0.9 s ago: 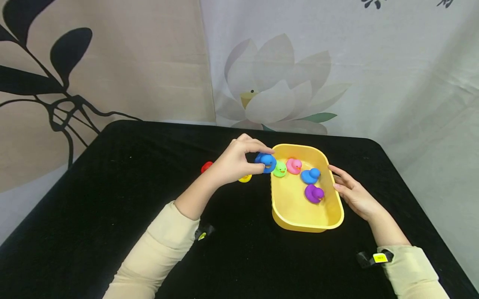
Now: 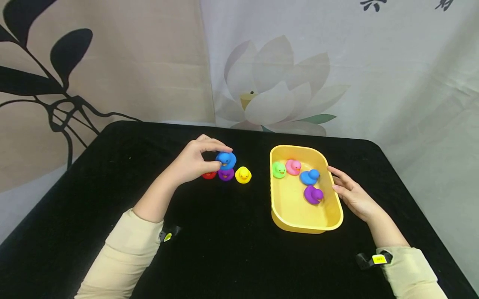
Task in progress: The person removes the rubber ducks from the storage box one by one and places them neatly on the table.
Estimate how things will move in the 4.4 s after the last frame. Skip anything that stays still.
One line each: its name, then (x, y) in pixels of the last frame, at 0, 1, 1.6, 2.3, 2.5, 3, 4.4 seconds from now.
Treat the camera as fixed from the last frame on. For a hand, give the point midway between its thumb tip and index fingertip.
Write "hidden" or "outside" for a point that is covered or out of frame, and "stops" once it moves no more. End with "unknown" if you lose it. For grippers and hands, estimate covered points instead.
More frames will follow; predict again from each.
blue rubber duck: (226, 160) (200, 156) (193, 161) (191, 166) (192, 168) stops
left hand: (223, 157) (194, 151) (189, 156) (186, 162) (187, 164) (187, 165) (205, 154)

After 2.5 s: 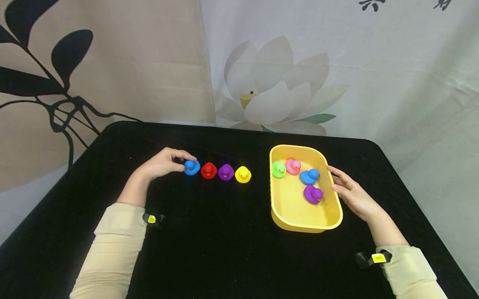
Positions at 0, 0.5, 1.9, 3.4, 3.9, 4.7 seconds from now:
left hand: (187, 164) (187, 165) (205, 153) (265, 164) (271, 164) (277, 165)

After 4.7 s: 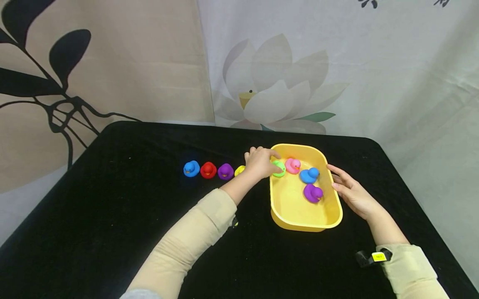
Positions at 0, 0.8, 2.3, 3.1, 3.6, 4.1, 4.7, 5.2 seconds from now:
green rubber duck: (278, 169) (278, 169) (282, 163) (284, 154) (279, 149) (264, 146) (243, 150) (220, 152)
left hand: (277, 164) (277, 165) (278, 159) (279, 150) (273, 145) (260, 142) (239, 147) (215, 150)

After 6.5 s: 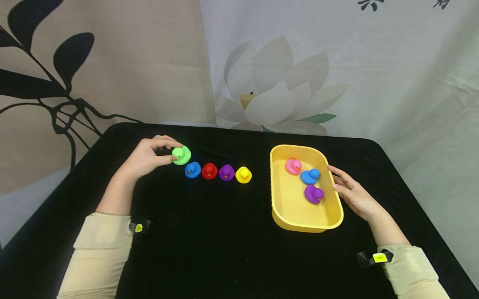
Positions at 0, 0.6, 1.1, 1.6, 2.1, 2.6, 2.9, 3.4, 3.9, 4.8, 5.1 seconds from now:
green rubber duck: (181, 155) (174, 159) (173, 164) (174, 166) stops
left hand: (175, 152) (168, 155) (166, 159) (167, 163) (168, 163) (168, 161) (172, 157) (186, 152) (207, 155) (257, 173) (271, 177)

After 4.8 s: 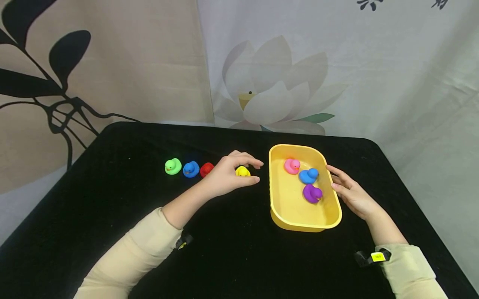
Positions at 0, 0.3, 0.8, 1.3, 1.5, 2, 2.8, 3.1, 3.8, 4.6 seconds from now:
purple rubber duck: (313, 194) (313, 194) (313, 194) (313, 194) (313, 194) (313, 194) (313, 194) (314, 195) (315, 190) (315, 181)
left hand: (256, 172) (270, 176) (295, 184) (310, 189) (312, 187) (315, 188) (316, 194) (316, 194) (317, 188) (316, 179)

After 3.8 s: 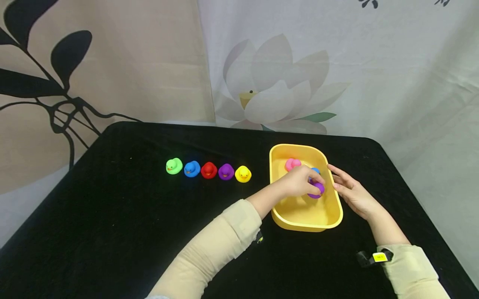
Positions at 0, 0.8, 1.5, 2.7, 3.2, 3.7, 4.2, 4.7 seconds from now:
purple rubber duck: (316, 189) (316, 181) (308, 175) (253, 167) (221, 161) (197, 150) (177, 147) (166, 149)
left hand: (318, 187) (317, 178) (307, 172) (249, 164) (216, 158) (190, 146) (170, 142) (160, 144)

